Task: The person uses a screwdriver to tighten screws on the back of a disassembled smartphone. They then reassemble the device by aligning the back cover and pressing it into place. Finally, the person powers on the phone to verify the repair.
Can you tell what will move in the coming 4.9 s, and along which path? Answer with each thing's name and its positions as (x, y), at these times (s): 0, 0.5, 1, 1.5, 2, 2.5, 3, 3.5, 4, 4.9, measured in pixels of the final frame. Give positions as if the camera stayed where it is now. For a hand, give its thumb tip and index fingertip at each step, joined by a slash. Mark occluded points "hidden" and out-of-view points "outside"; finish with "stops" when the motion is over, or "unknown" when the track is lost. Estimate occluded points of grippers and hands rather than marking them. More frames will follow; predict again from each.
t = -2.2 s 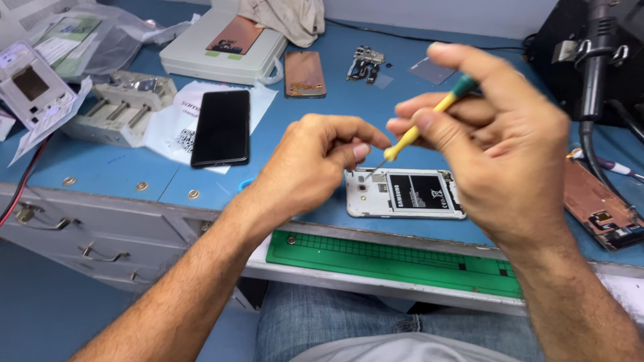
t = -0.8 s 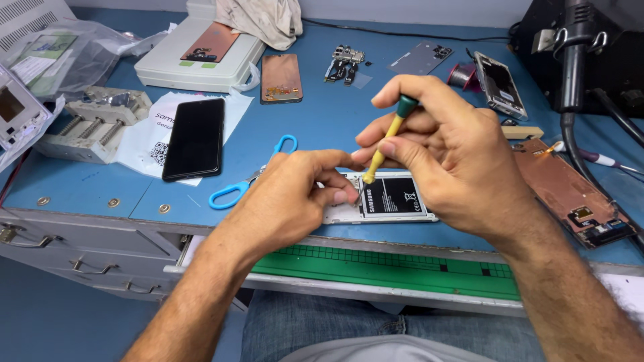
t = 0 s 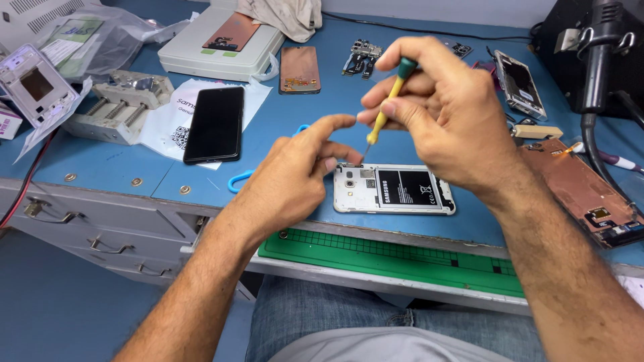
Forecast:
yellow screwdriver with green cap: (386, 109) (425, 72) (499, 94) (443, 115) (447, 123) (442, 126) (441, 126) (443, 123) (404, 136) (404, 136)
gold Samsung Galaxy J7 phone: (393, 190) (393, 190) (393, 190) (393, 190) (393, 190) (396, 190) (396, 190) (396, 190) (389, 188) (395, 166)
left hand: (330, 160)/(354, 118) (348, 131)/(380, 81) (409, 140)/(449, 99) (383, 151)/(411, 114) (374, 156)/(390, 107) (369, 218)/(365, 130) (369, 217)/(367, 135) (368, 216)/(363, 130) (367, 232)/(361, 123) (365, 156)/(369, 117)
right hand: (392, 93)/(380, 61) (428, 58)/(424, 23) (500, 84)/(494, 54) (450, 101)/(436, 83) (442, 110)/(438, 78) (436, 116)/(433, 65) (429, 118)/(428, 61) (431, 114)/(430, 64) (422, 112)/(427, 94) (403, 179)/(408, 146)

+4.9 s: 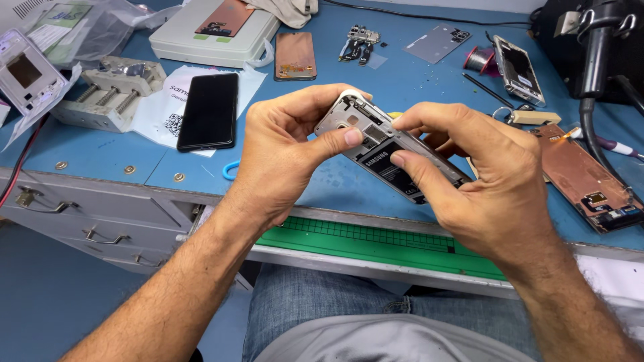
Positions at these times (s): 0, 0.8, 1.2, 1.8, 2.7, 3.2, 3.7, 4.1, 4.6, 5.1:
gold Samsung Galaxy J7 phone: (390, 149) (392, 152) (389, 150) (388, 149) (401, 117) (403, 122) (403, 124) stops
left hand: (359, 136)/(362, 96) (364, 141)/(367, 102) (363, 136)/(366, 96) (362, 136)/(368, 95) (369, 45)/(372, 62) (388, 101)/(380, 44) (364, 84)/(375, 63) (389, 131)/(368, 67) (404, 193)/(364, 71) (406, 188)/(367, 68)
right hand: (397, 159)/(402, 124) (396, 157)/(394, 127) (398, 157)/(386, 117) (397, 155)/(393, 122) (402, 142)/(387, 115) (444, 83)/(366, 110) (438, 86)/(375, 98) (444, 91)/(378, 104) stops

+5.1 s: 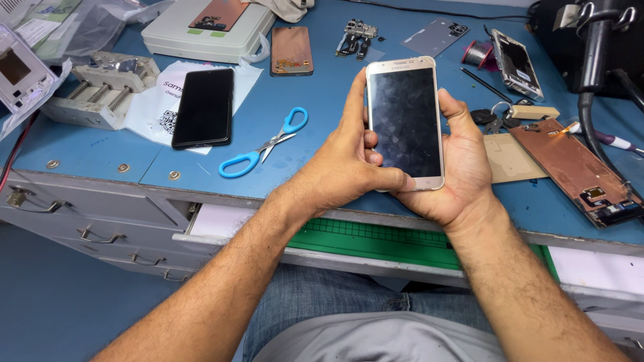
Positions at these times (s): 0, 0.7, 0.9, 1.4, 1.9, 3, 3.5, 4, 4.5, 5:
gold Samsung Galaxy J7 phone: (404, 124) (407, 123) (405, 120) (406, 120) (405, 121) (369, 103) (363, 107) (365, 116) (372, 123) (344, 120)
gold phone back cover: (509, 158) (509, 158) (509, 158) (509, 158) (509, 158) (509, 158) (496, 153) (504, 125) (551, 40) (431, 187)
black Samsung battery: hidden hidden hidden hidden hidden hidden (373, 120) (375, 126) (384, 133) (349, 128)
left hand: (406, 186)/(366, 62) (404, 185)/(370, 61) (405, 186)/(369, 58) (404, 187)/(368, 56) (402, 187)/(365, 59) (369, 85)/(391, 99) (348, 90)/(363, 65) (350, 96)/(366, 74) (370, 124)/(332, 59) (329, 110)/(355, 84)
right hand: (442, 86)/(377, 98) (445, 84)/(377, 99) (447, 83)/(382, 93) (444, 85)/(377, 96) (444, 84)/(373, 100) (416, 88)/(376, 106) (539, 178)/(481, 136) (513, 121)/(506, 111) (581, 6)/outside (478, 131)/(466, 119)

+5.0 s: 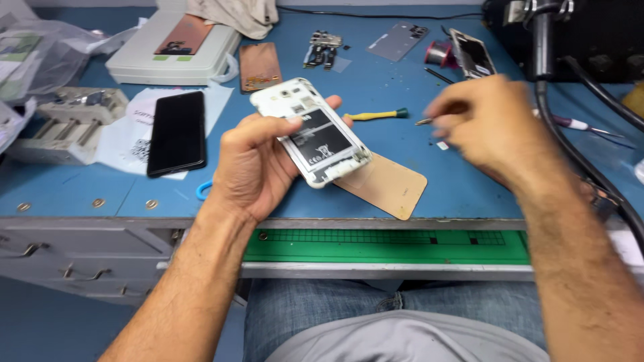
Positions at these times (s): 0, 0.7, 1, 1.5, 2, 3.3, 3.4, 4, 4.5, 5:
gold Samsung Galaxy J7 phone: (311, 133) (346, 158) (351, 157) (329, 153) (330, 164) (337, 150) (338, 152) (345, 157) (349, 159) (354, 159)
black Samsung battery: (317, 140) (350, 171) (357, 168) (332, 162) (327, 146) (356, 180) (357, 182) (366, 192) (368, 193) (370, 197)
small white SIM card: (442, 146) (443, 145) (399, 110) hidden hidden (332, 130) (334, 132) (343, 143) (345, 140) (349, 130)
left hand: (293, 125)/(318, 97) (331, 155)/(354, 106) (338, 154)/(352, 106) (314, 143)/(296, 100) (315, 128)/(314, 132) (342, 169)/(302, 79) (341, 171)/(304, 81) (349, 178)/(313, 86) (349, 179)/(316, 87) (356, 184)/(325, 85)
right hand: (445, 129)/(433, 119) (440, 149)/(448, 143) (407, 107)/(400, 100) (368, 179)/(362, 168) (365, 150)/(355, 137) (335, 135)/(330, 121) (339, 140)/(334, 122) (350, 147)/(345, 134) (351, 144)/(350, 135) (357, 132)/(359, 123)

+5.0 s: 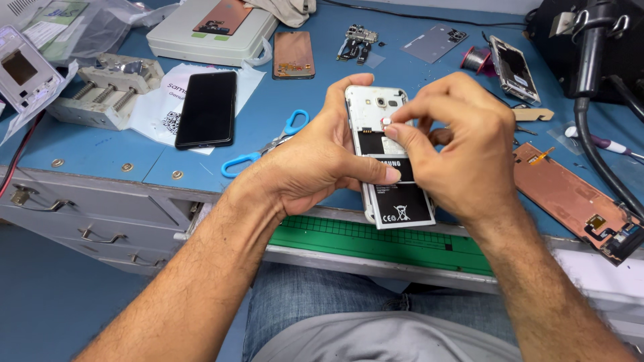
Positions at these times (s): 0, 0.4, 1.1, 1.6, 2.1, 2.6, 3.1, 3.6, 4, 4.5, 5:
gold Samsung Galaxy J7 phone: (387, 153) (365, 134) (313, 109) (349, 118) (348, 122) (357, 121) (369, 124) (381, 104) (381, 110) (386, 128) (396, 150)
gold phone back cover: (426, 202) (426, 202) (387, 170) (349, 114) (348, 118) (357, 121) hidden hidden hidden hidden hidden
black Samsung battery: (399, 192) (368, 141) (324, 119) hidden hidden hidden hidden hidden hidden hidden hidden
left hand: (390, 176)/(366, 76) (357, 110)/(350, 92) (314, 110)/(267, 55) (326, 77)/(321, 65) (326, 90)/(315, 69) (294, 58)/(319, 75) (332, 88)/(338, 69) (346, 105)/(345, 84) (360, 120)/(347, 88) (372, 133)/(366, 103) (375, 132)/(370, 99)
right hand: (396, 126)/(399, 116) (413, 121)/(416, 101) (386, 192)/(419, 146) (336, 146)/(339, 104) (322, 157)/(346, 102) (358, 148)/(361, 105) (383, 126)/(380, 106) (390, 151)/(390, 114) (388, 149)/(394, 100) (405, 115)/(400, 82) (417, 133)/(409, 116)

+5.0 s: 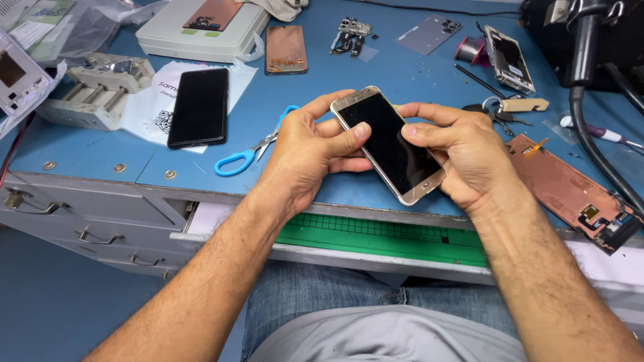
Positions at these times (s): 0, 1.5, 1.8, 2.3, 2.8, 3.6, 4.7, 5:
gold Samsung Galaxy J7 phone: (388, 145) (390, 148) (390, 148) (390, 148) (391, 148) (392, 133) (384, 90) (391, 140)
left hand: (367, 127)/(361, 94) (358, 120)/(363, 101) (358, 122)/(363, 100) (358, 122)/(364, 101) (359, 121)/(364, 101) (359, 78)/(366, 84) (385, 133)/(376, 128) (323, 126)/(318, 140)
right hand: (410, 127)/(401, 110) (411, 132)/(401, 113) (411, 132)/(401, 113) (410, 131)/(400, 112) (411, 131)/(401, 114) (416, 119)/(406, 99) (399, 150)/(394, 155) (431, 165)/(425, 180)

